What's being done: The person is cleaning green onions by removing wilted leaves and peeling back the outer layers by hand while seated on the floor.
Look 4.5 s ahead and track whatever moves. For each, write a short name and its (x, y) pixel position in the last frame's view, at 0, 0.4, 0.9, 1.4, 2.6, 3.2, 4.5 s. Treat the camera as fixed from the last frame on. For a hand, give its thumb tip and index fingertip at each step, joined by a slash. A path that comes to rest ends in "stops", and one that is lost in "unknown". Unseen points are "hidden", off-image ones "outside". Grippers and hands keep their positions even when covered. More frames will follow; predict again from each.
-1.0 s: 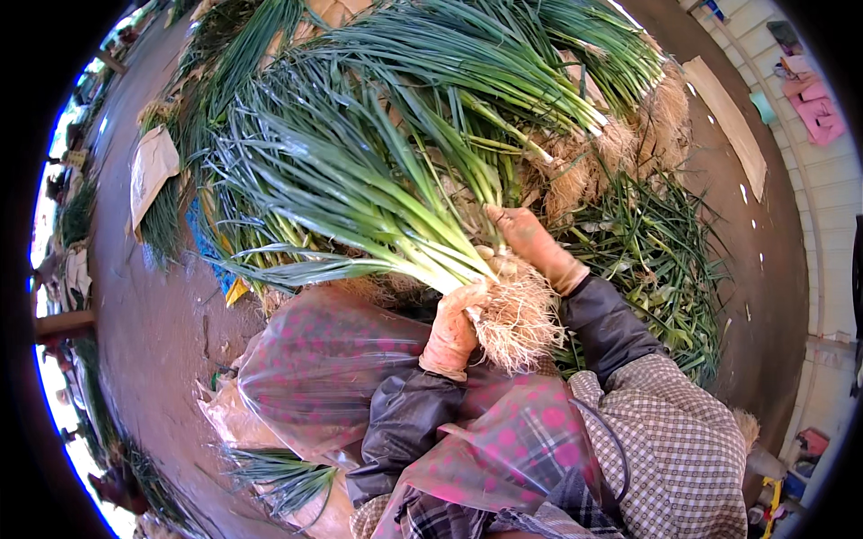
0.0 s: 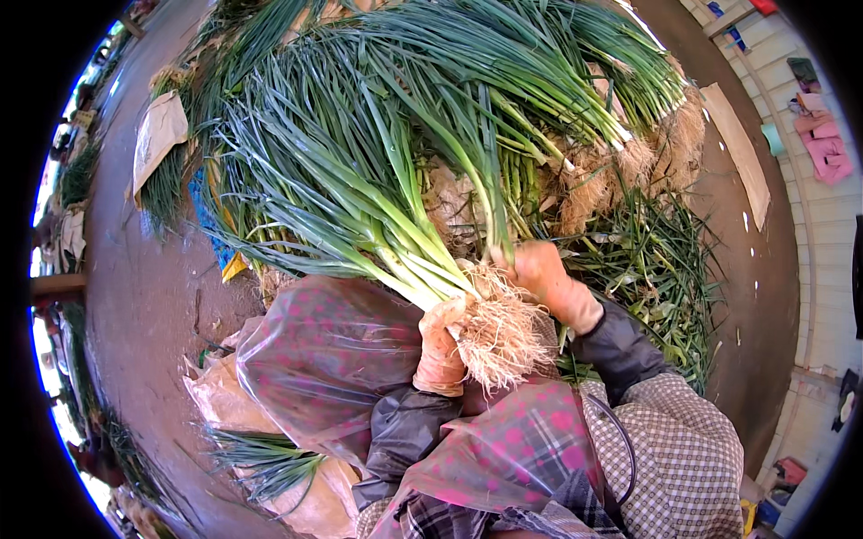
bunch of green onions: (378, 243) (381, 237) (381, 244) (408, 242) (406, 226) (417, 228) (399, 231)
thick green onion: (483, 182) (490, 195) (438, 211) hidden hidden hidden hidden
thin green onion: hidden hidden (488, 190) (500, 178) (491, 191) (519, 203) (465, 210)
left hand: (449, 307)/(468, 293) (442, 305)/(462, 282) (434, 325)/(469, 285) (459, 332)/(496, 273) (487, 297)/(498, 289) (487, 306)/(503, 274) (442, 320)/(462, 275)
right hand: (492, 261)/(501, 259) (581, 306)/(588, 283) (475, 294)/(477, 307) (519, 204)/(522, 197) (490, 249)/(511, 260) (700, 280)/(680, 279) (511, 263)/(526, 251)

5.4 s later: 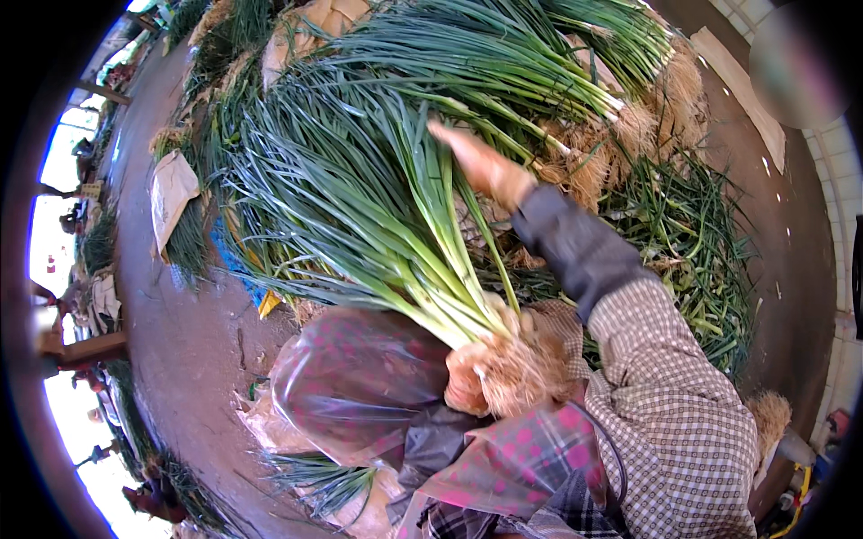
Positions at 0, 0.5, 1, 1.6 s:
bunch of green onions: (398, 256) (380, 256) (412, 223) (397, 237)
thin green onion: (483, 229) (455, 238) hidden hidden
single green onion: (499, 137) (499, 137) (490, 181) (480, 164)
left hand: (477, 337)/(485, 293) (447, 359)/(471, 296) (486, 297)/(503, 277) (473, 304)/(494, 296)
right hand: (433, 127)/(433, 139) (488, 110)/(521, 112) (548, 279)/(539, 279) (484, 177)/(500, 184)

